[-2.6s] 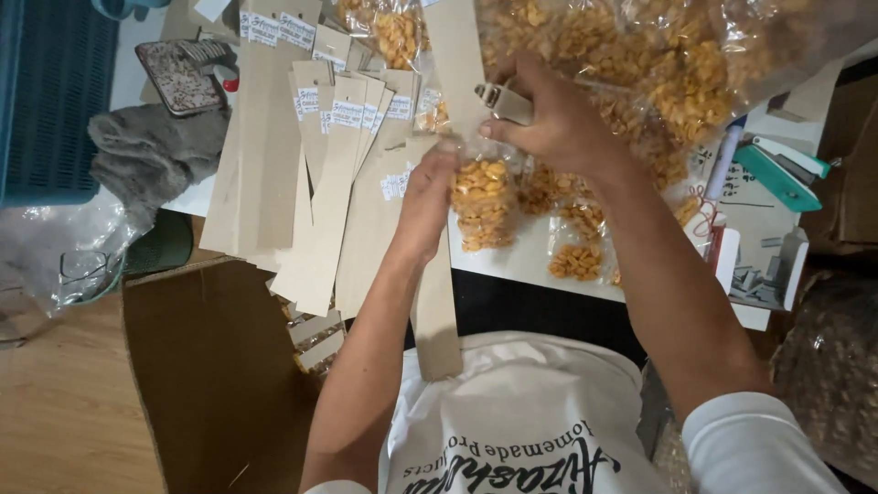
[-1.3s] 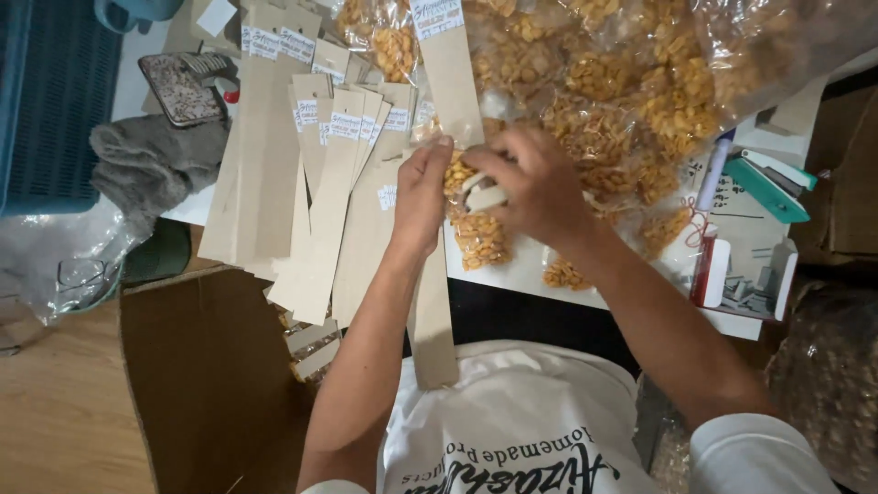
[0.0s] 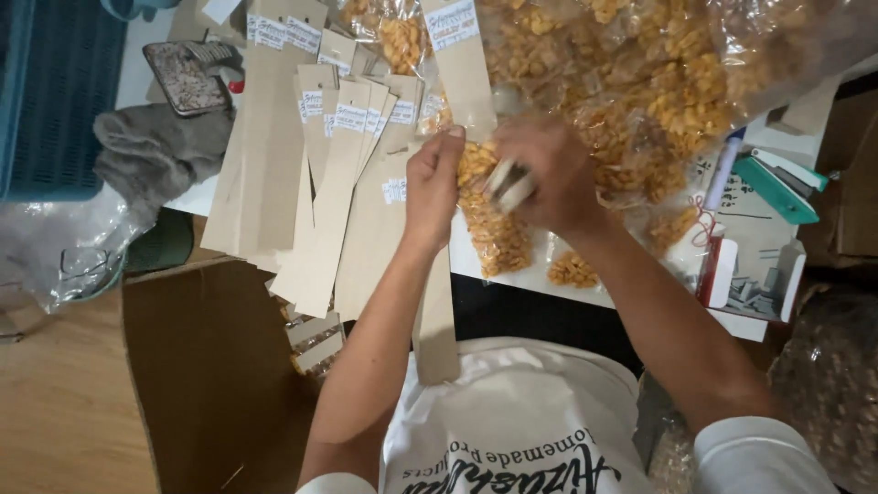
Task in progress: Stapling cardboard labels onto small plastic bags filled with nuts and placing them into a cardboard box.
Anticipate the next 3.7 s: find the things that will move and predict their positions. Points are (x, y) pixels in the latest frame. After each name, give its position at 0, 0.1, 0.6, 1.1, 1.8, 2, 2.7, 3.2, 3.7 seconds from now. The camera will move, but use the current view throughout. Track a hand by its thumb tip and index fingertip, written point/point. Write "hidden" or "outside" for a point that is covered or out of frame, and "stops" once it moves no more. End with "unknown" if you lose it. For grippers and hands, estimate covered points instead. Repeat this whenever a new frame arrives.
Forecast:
beige stapler: (509, 184) (550, 110) (526, 44) (550, 56) (500, 79) (536, 26) (514, 58) (484, 67) (460, 97)
labeled cardboard strip: (472, 110) (474, 111) (473, 109) (445, 120) (470, 125) (463, 124) (438, 138) (457, 142) (458, 154)
small bag of nuts: (477, 167) (487, 164) (490, 167) (467, 165) (486, 195) (484, 199) (468, 197) hidden hidden
small bag of nuts: hidden hidden hidden hidden (483, 154) (477, 158) (451, 159) (471, 185) hidden
small bag of nuts: hidden hidden hidden hidden hidden hidden hidden (466, 142) (473, 186)
left hand: (458, 132)/(465, 154) (458, 134)/(447, 175) (460, 150)/(475, 160) (431, 127)/(419, 122) (460, 128)/(480, 136) (447, 135)/(457, 139) (419, 146)/(418, 134) (405, 123)/(453, 122) (459, 161)/(469, 144)
right hand: (492, 166)/(493, 148) (534, 102)/(514, 107) (516, 55)/(506, 56) (568, 61)/(557, 23) (470, 99)/(486, 74) (496, 23)/(505, 42) (500, 77)/(516, 65) (456, 91)/(468, 85) (454, 27)/(453, 82)

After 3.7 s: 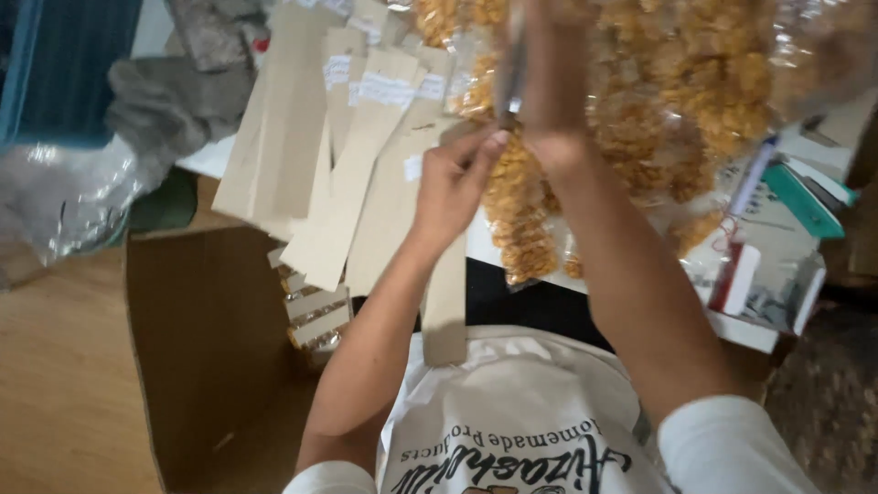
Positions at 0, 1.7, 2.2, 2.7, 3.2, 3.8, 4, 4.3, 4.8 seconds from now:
beige stapler: (513, 69) hidden (585, 111) (633, 140) (623, 58) (577, 100) (594, 93) (606, 64) (579, 101)
labeled cardboard strip: (447, 258) (447, 258) (448, 256) (389, 99) (418, 25) (503, 53) (502, 51) (517, 40) (556, 38)
left hand: (501, 137)/(511, 121) (439, 330)/(419, 315) (419, 338)/(420, 327) (406, 281)/(394, 261) (444, 137)/(446, 138) (497, 135)/(509, 119) (495, 129)/(508, 124) (498, 128)/(491, 153) (520, 167)/(499, 137)

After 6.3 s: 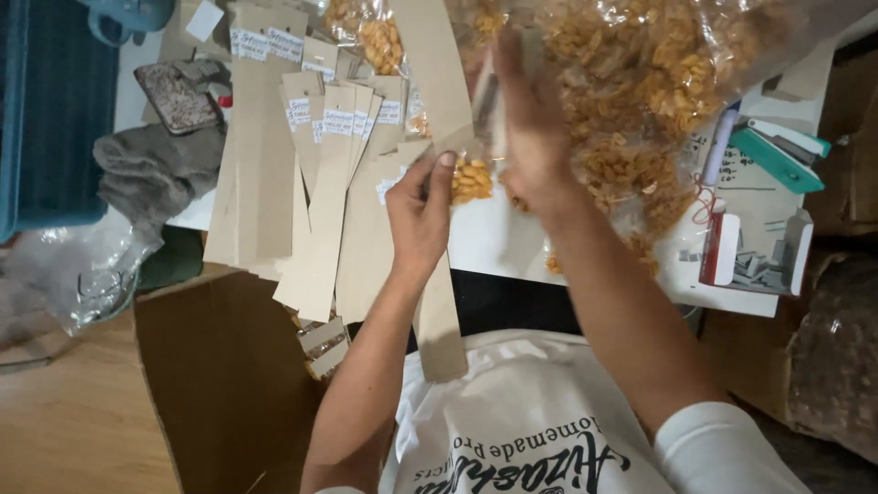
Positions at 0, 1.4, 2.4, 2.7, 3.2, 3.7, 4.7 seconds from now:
beige stapler: (498, 96) (478, 117) (507, 74) (495, 128) (581, 112) (511, 101) (536, 103)
labeled cardboard strip: (436, 71) (461, 80) (444, 91) (462, 93) (434, 102) (461, 104) (454, 102)
small bag of nuts: hidden (473, 186) (480, 191) (492, 209) (473, 197) (490, 221) hidden
left hand: (446, 160)/(446, 185) (455, 176)/(460, 189) (454, 162)/(465, 158) (479, 192)/(480, 207) (443, 165)/(434, 153) (465, 162)/(467, 193) (448, 151)/(454, 144)
right hand: (496, 45)/(476, 86) (491, 50)/(450, 70) (475, 90)/(482, 104) (503, 69)/(467, 86) (529, 133)/(532, 130) (478, 110)/(497, 108) (513, 142)/(513, 108)

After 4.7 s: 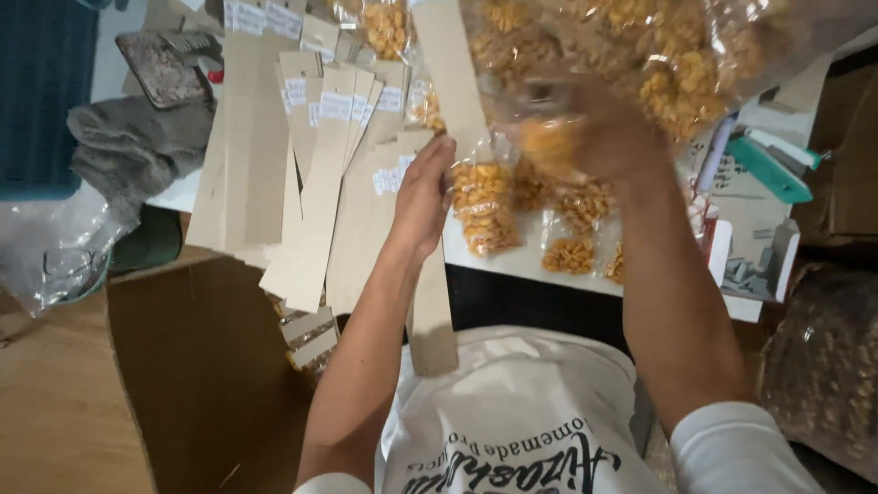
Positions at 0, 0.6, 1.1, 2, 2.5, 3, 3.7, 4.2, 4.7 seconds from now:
beige stapler: (542, 99) (480, 95) (539, 24) (496, 27) outside outside (516, 55) (498, 84) outside
labeled cardboard strip: (456, 93) (454, 94) (406, 91) (444, 98) (439, 118) (434, 130) (458, 115) (480, 124) (440, 134)
small bag of nuts: (551, 144) (479, 187) (453, 170) hidden hidden hidden hidden hidden hidden
small bag of nuts: hidden hidden hidden (480, 168) (462, 173) (456, 172) hidden hidden hidden
small bag of nuts: hidden hidden hidden hidden hidden hidden (472, 165) (490, 184) (461, 168)
left hand: (447, 143)/(452, 136) (457, 160)/(453, 180) (418, 142)/(410, 137) (447, 140)/(442, 178) (431, 138)/(419, 131) (428, 137)/(417, 132) (454, 130)/(452, 162) (479, 151)/(484, 160) (431, 135)/(430, 128)
right hand: (516, 137)/(518, 102) (486, 37)/(442, 73) (527, 49)/(520, 41) (505, 11)/(493, 32) outside outside (481, 62)/(487, 78) (512, 19)/(477, 68) outside

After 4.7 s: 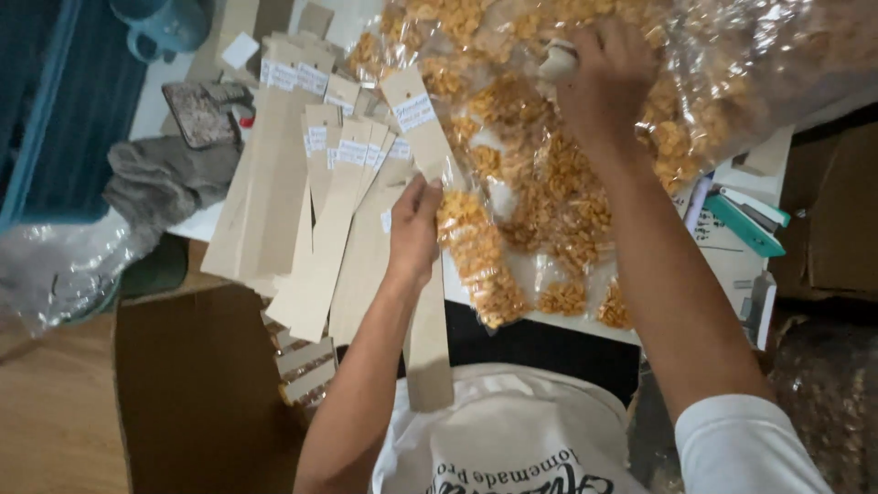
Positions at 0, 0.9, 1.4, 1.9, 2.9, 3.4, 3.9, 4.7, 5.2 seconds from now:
beige stapler: (557, 63) (493, 131) (497, 127) (509, 115) (588, 171) (614, 190) (700, 236) (538, 225) (582, 223)
labeled cardboard strip: (444, 181) (456, 174) (477, 173) (464, 180) (185, 324) (245, 340) hidden hidden hidden
labeled cardboard strip: (425, 302) (425, 302) (425, 302) (425, 302) (425, 302) (425, 302) (425, 302) (396, 274) (440, 121)
small bag of nuts: hidden (470, 195) (485, 203) (470, 197) hidden hidden hidden hidden hidden
small bag of nuts: hidden hidden hidden (508, 153) (215, 361) hidden hidden hidden hidden
small bag of nuts: hidden hidden hidden hidden hidden hidden hidden (525, 229) (507, 290)
left hand: (436, 182)/(435, 175) (447, 170)/(456, 173) (465, 182)/(472, 194) (428, 158)/(445, 150) (146, 371)/(169, 359) (184, 353)/(220, 340) (391, 320)/(366, 296) (384, 352)/(379, 357) (447, 214)/(452, 219)
right hand: (563, 38)/(567, 37) (466, 144)/(476, 150) (500, 75)/(483, 113) (493, 152)/(486, 116) unknown

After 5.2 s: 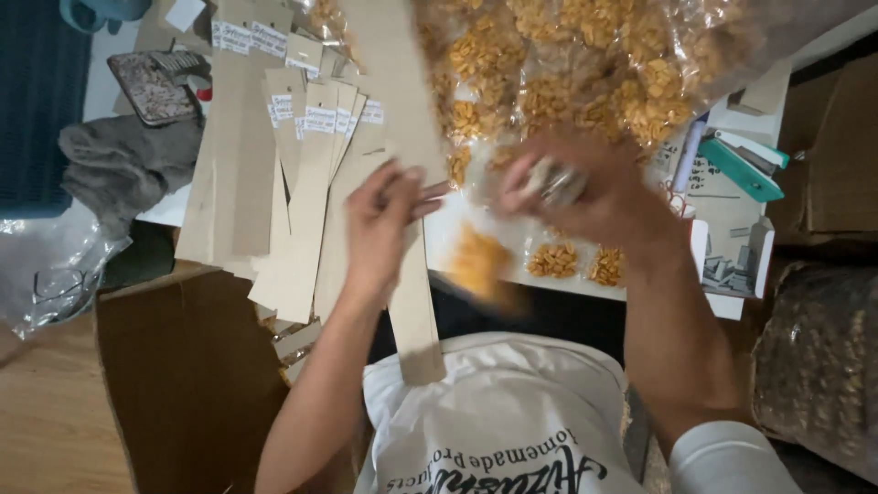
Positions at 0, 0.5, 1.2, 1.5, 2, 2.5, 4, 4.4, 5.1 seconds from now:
beige stapler: (554, 182) (530, 147) (531, 96) (490, 86) (556, 66) (493, 107) (579, 55) (499, 196) (476, 102)
labeled cardboard strip: (402, 82) (437, 89) (427, 52) (428, 47) (404, 56) (432, 64) (381, 70) (426, 78) (452, 75)
small bag of nuts: (480, 258) (456, 207) (460, 176) (459, 165) (451, 177) hidden hidden hidden hidden
small bag of nuts: hidden hidden hidden hidden hidden (449, 170) (435, 183) hidden hidden
small bag of nuts: hidden hidden hidden hidden hidden hidden (507, 66) (458, 176) (468, 185)
left hand: (415, 183)/(421, 188) (443, 166)/(457, 158) (439, 146)/(453, 129) (439, 153)/(431, 159) (431, 158)/(423, 180) (408, 136)/(450, 132) (410, 153)/(403, 152) (440, 143)/(455, 142) (455, 165)/(434, 205)
right hand: (501, 201)/(503, 186) (489, 166)/(501, 150) (477, 115)/(492, 85) (507, 24)/(463, 63) (541, 71)/(558, 64) (463, 126)/(475, 126) (541, 61)/(549, 56) (490, 193)/(490, 170) (488, 42)/(454, 64)

